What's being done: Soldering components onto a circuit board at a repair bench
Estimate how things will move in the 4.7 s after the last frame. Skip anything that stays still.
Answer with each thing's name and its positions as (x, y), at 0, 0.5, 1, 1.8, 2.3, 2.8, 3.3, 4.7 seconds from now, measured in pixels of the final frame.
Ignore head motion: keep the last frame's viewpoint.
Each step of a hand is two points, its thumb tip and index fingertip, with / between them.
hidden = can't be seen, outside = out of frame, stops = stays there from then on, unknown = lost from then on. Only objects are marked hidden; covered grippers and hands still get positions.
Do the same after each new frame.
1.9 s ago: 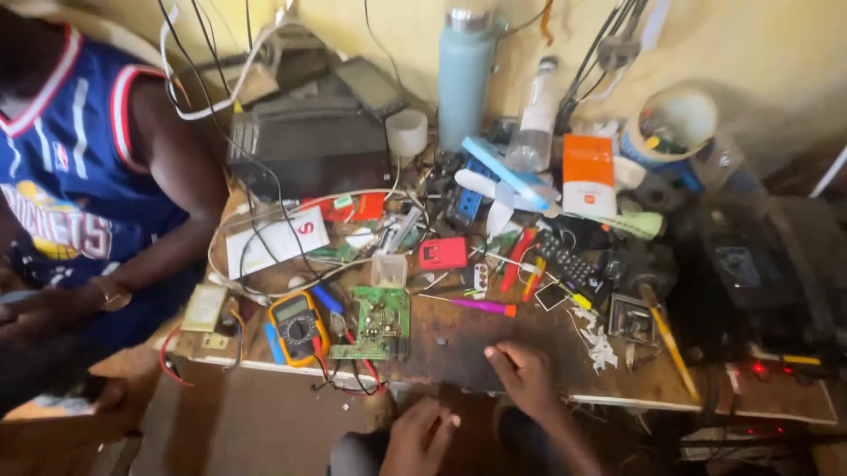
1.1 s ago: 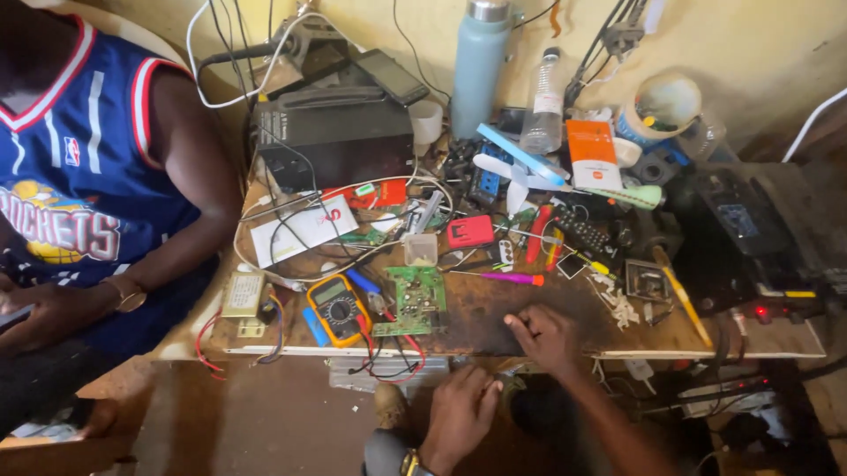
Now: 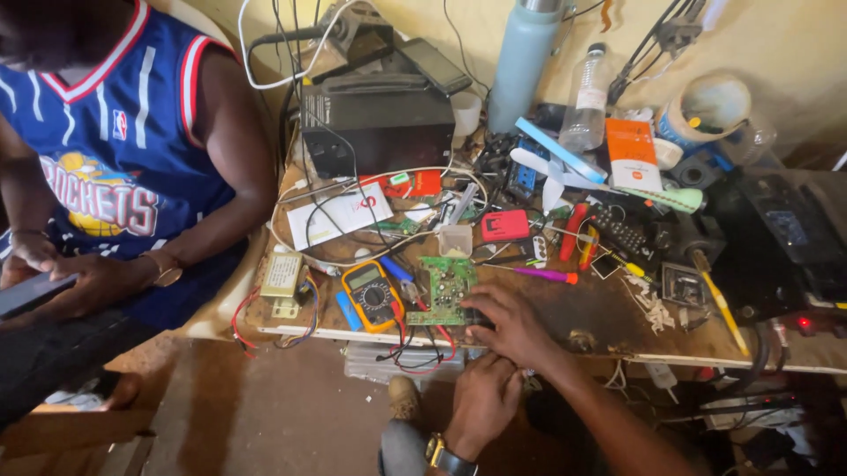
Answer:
green circuit board: (446, 291) (470, 283) (510, 300) (517, 314) (513, 316) (519, 313) (494, 336) (492, 335)
left hand: (518, 375)/(515, 378) (517, 373)/(512, 374) (482, 345)/(476, 327) (495, 353)/(492, 349) (487, 347)/(496, 353) (475, 342)/(477, 319) (479, 348)/(474, 332) (483, 357)/(473, 332)
right hand: (469, 330)/(462, 304) (493, 301)/(491, 287) (560, 299)/(554, 299) (579, 313)/(554, 308) (559, 318)/(550, 309) (549, 336)/(553, 314) (549, 345)/(538, 336) (552, 349)/(539, 337)

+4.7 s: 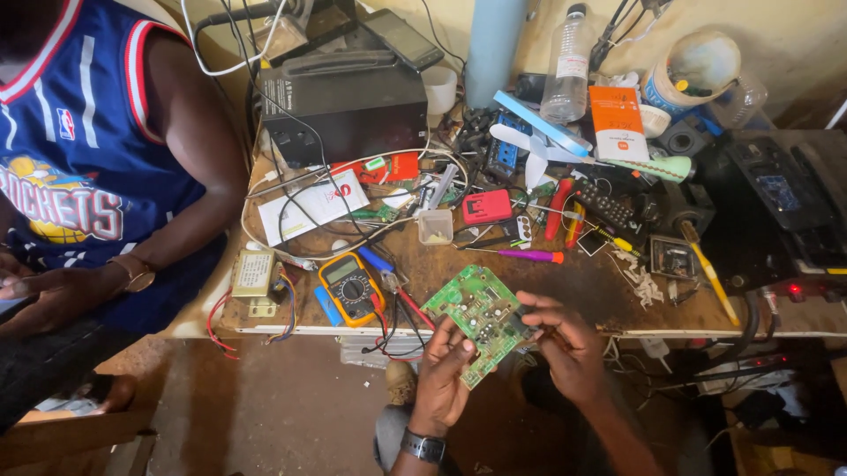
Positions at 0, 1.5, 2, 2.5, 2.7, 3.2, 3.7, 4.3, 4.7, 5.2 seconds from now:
green circuit board: (479, 320) (476, 320) (478, 323) (478, 325) (479, 324) (479, 323) (507, 303) (509, 305) (510, 303) (513, 309)
left hand: (471, 343)/(460, 316) (471, 343)/(452, 339) (474, 346)/(455, 329) (472, 346)/(455, 329) (473, 347)/(454, 327) (473, 347)/(458, 321) (490, 346)/(487, 323) (490, 344)/(499, 336) (492, 344)/(502, 331) (506, 349)/(515, 345)
right hand: (540, 332)/(525, 321) (525, 338)/(512, 320) (519, 342)/(506, 314) (514, 345)/(502, 310) (516, 347)/(507, 306) (519, 346)/(506, 311) (539, 323)/(519, 333) (545, 310)/(529, 343) (546, 307)/(525, 344) (539, 295)/(537, 320)

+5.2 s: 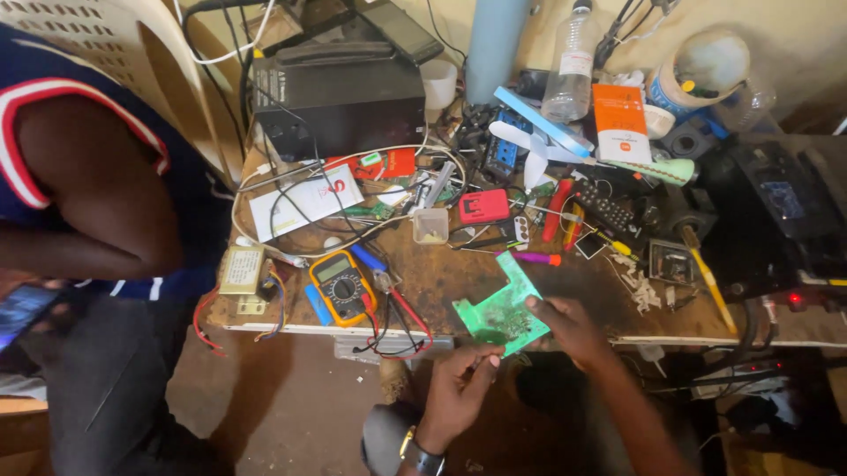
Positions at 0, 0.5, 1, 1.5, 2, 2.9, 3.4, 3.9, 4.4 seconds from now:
green circuit board: (504, 313) (504, 305) (508, 301) (508, 301) (508, 301) (515, 307) (513, 301) stops
black-handled soldering iron: hidden hidden hidden hidden hidden (781, 431) (692, 410) (640, 308) (616, 323)
left hand: (494, 356)/(504, 352) (512, 363)/(517, 354) (529, 380)/(535, 371) (526, 370)/(536, 354) (517, 367)/(523, 348) (534, 372)/(535, 355) (535, 341)/(535, 331) (535, 322)/(531, 315) (535, 326)/(531, 317)
right hand: (530, 301)/(528, 325) (531, 280)/(533, 283) (588, 321)/(578, 316) (841, 362)/(837, 356) outside (795, 450)/(790, 424) (692, 424)/(686, 396) (646, 309)/(635, 295) (618, 329)/(613, 315)

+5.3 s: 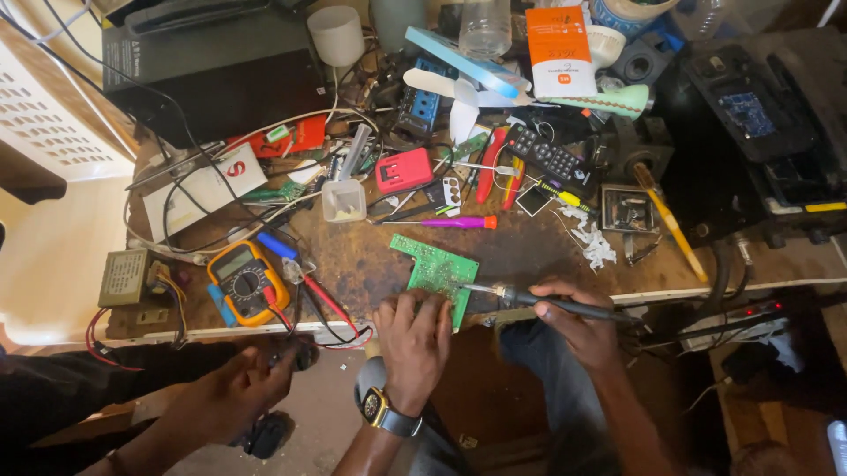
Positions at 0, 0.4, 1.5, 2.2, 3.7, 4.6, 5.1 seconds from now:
left hand: (448, 302)/(445, 297) (446, 302)/(440, 298) (441, 302)/(436, 299) (442, 302)/(436, 302) (442, 311)/(439, 303) (441, 314)/(436, 302) (425, 313)/(429, 312)
right hand: (538, 307)/(533, 292) (535, 305)/(532, 292) (539, 307)/(532, 291) (538, 304)/(531, 289) (542, 302)/(535, 289) (555, 294)/(549, 281) (558, 291)/(551, 280)

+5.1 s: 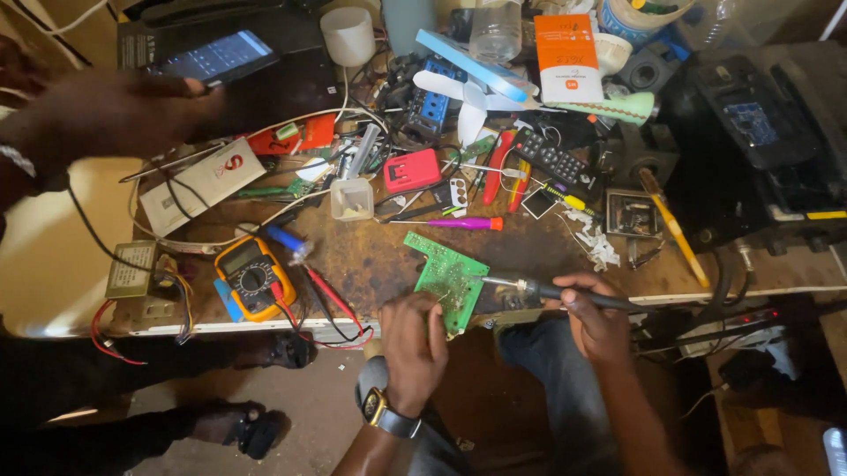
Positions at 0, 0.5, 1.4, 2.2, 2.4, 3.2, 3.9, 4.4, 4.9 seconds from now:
left hand: (434, 310)/(437, 310) (406, 306)/(401, 302) (463, 314)/(467, 284) (459, 318)/(459, 295) (460, 314)/(459, 298) (452, 299)/(462, 271) (448, 298)/(457, 291) stops
right hand: (564, 292)/(557, 281) (567, 293)/(561, 282) (569, 292)/(561, 283) (586, 288)/(580, 279) (578, 295)/(573, 287) (566, 298)/(559, 291) (569, 300)/(562, 287) (563, 300)/(557, 290) (561, 301)/(556, 290)

